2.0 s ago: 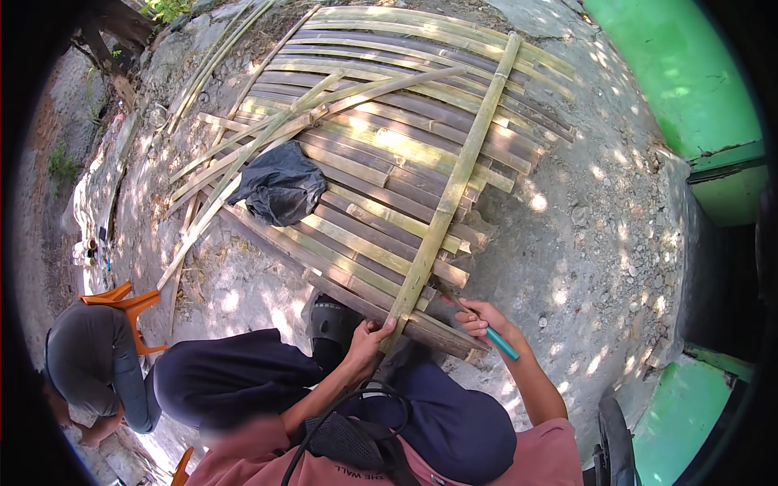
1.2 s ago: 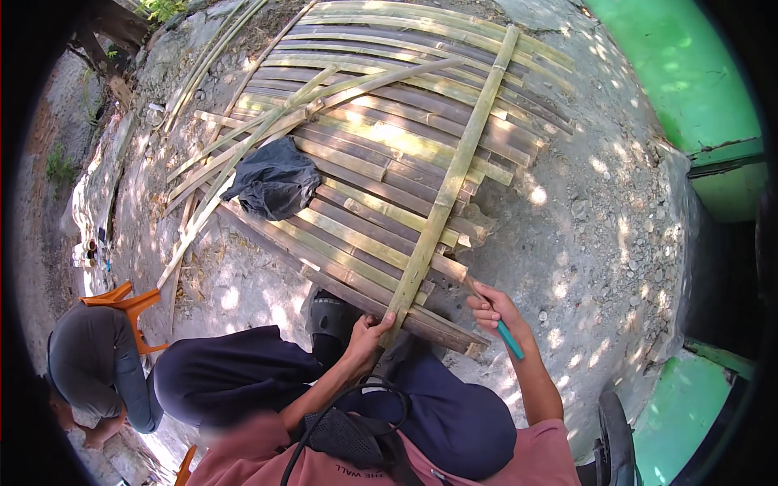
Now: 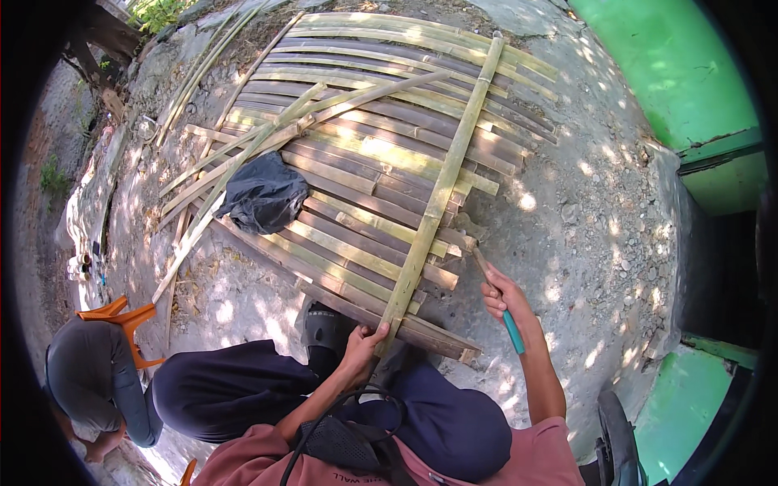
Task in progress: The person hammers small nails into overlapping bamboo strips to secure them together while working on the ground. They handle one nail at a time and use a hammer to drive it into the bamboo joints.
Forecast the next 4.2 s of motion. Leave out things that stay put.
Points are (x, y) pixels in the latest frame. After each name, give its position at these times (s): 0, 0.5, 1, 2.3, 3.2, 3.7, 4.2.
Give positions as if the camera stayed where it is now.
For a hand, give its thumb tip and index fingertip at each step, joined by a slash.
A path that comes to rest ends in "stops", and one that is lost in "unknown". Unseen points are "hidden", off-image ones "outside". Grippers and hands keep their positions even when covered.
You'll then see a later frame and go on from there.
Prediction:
hammer with teal grip: (496, 293) (499, 292) (512, 257) (505, 294) (518, 275) (518, 284) (510, 294)
right hand: (491, 273)/(479, 263) (497, 273)/(487, 265) (506, 238)/(497, 234) (500, 278)/(486, 272) (518, 259)/(516, 242) (517, 268)/(506, 263) (508, 279)/(497, 274)

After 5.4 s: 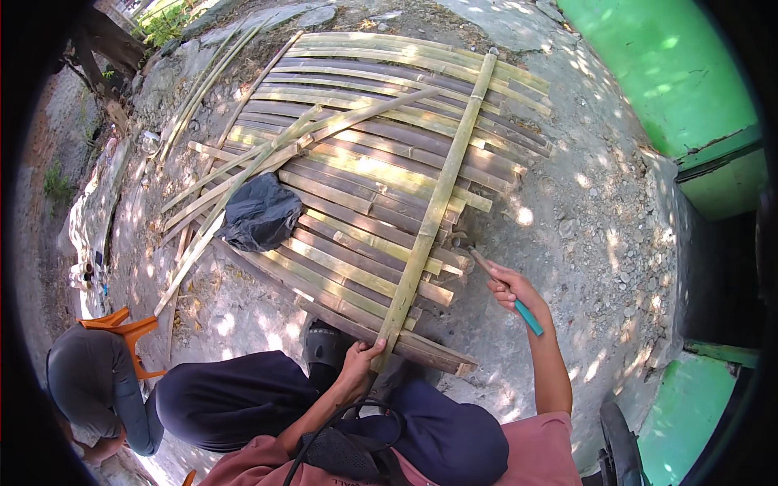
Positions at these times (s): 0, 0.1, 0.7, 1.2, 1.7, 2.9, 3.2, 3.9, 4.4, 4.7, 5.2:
hammer with teal grip: (502, 286) (501, 282) (504, 269) (486, 265) (499, 257) (500, 249) (489, 260) (501, 301) (434, 280) (438, 283) (445, 279)
left hand: (383, 339)/(378, 344) (383, 340)/(375, 345) (385, 335)/(372, 345) (385, 336)/(371, 346) (385, 337)/(371, 346) (385, 335)/(371, 346) (387, 334)/(373, 344) (394, 322)/(372, 325) (390, 320)/(359, 322) (391, 320)/(360, 321) (399, 326)/(365, 316)
right hand: (496, 270)/(483, 262) (488, 269)/(480, 259) (500, 272)/(501, 253) (484, 264)/(483, 246) (491, 258)/(490, 240) (495, 244)/(499, 230) (483, 259)/(490, 242) (496, 302)/(502, 287) (430, 295)/(438, 269) (432, 294)/(445, 269) (444, 292)/(448, 273)

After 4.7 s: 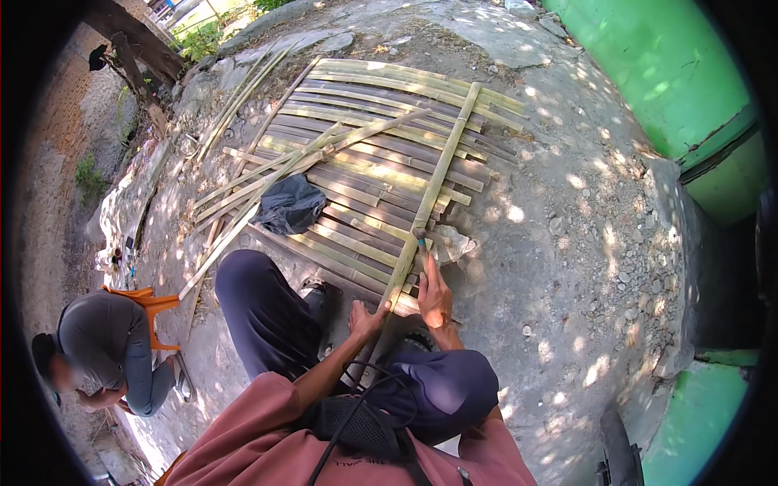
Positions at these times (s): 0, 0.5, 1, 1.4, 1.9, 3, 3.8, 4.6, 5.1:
hammer with teal grip: (427, 264) (435, 263) (466, 280) (469, 271) (455, 276) (452, 283) (450, 288) stops
bamboo slat fence panel: (383, 191) (386, 191) (379, 185) (369, 179) (383, 190) stops
left hand: (389, 305)/(363, 306) (395, 309)/(366, 299) (388, 288)/(390, 293) (387, 276)/(393, 276) (411, 241)/(415, 234) (415, 238)/(421, 230) (417, 249)/(418, 246) stops
right hand: (421, 275)/(432, 251) (433, 275)/(438, 259) (461, 284)/(469, 277) (461, 277)/(468, 272) (449, 280)/(454, 273) (444, 288)/(450, 281) stops

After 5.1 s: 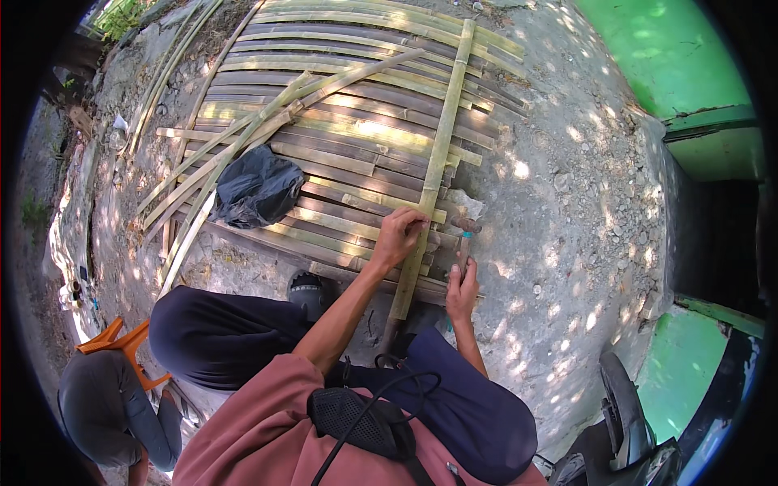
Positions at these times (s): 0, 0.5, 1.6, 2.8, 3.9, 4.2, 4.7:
hammer with teal grip: (463, 260) (463, 259) (460, 214) (457, 212) (454, 243) stops
small nail: (425, 220) (424, 216) (388, 204) (402, 202) (431, 209) stops
left hand: (424, 223)/(426, 218) (422, 219)/(424, 215) (386, 206)/(386, 203) (398, 204)/(399, 199) (429, 212)/(428, 207) stops
right hand: (456, 266)/(460, 256) (457, 266)/(459, 255) (445, 224)/(460, 212) (443, 220)/(459, 211) (451, 252)/(456, 241) stops

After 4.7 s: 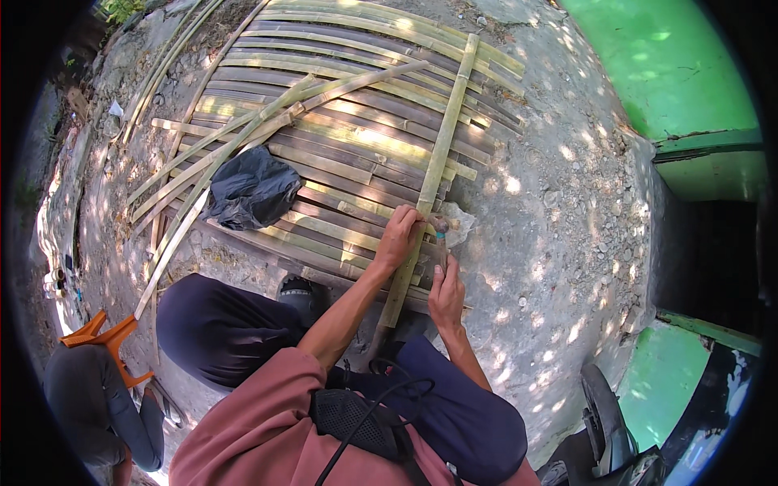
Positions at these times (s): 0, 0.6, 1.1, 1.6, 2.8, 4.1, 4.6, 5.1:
left hand: (421, 224)/(420, 219) (417, 225)/(418, 220) (420, 223)/(420, 218) (420, 226)/(419, 220) (421, 224)/(421, 219) (419, 225)/(421, 221) (420, 226)/(421, 222) (432, 259)/(400, 218)

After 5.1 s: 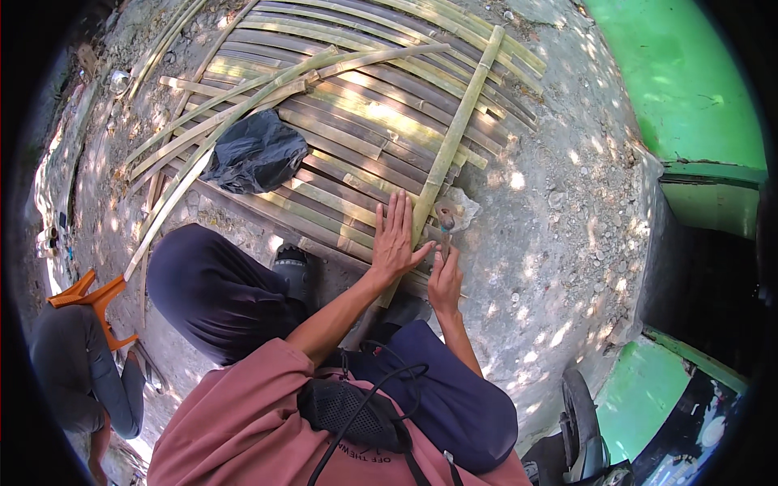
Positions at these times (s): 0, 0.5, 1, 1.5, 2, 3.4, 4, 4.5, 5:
hammer with teal grip: (445, 247) (453, 242) (459, 253) (446, 238) (449, 247) (444, 248) (459, 247) (455, 242) (473, 244)
right hand: (440, 252)/(444, 243) (441, 251)/(446, 241) (447, 257)/(450, 250) (438, 247)/(442, 238) (442, 249)/(445, 244) (437, 254)/(441, 255) (453, 249)/(451, 251) (446, 245)/(449, 243) (468, 245)/(462, 247)

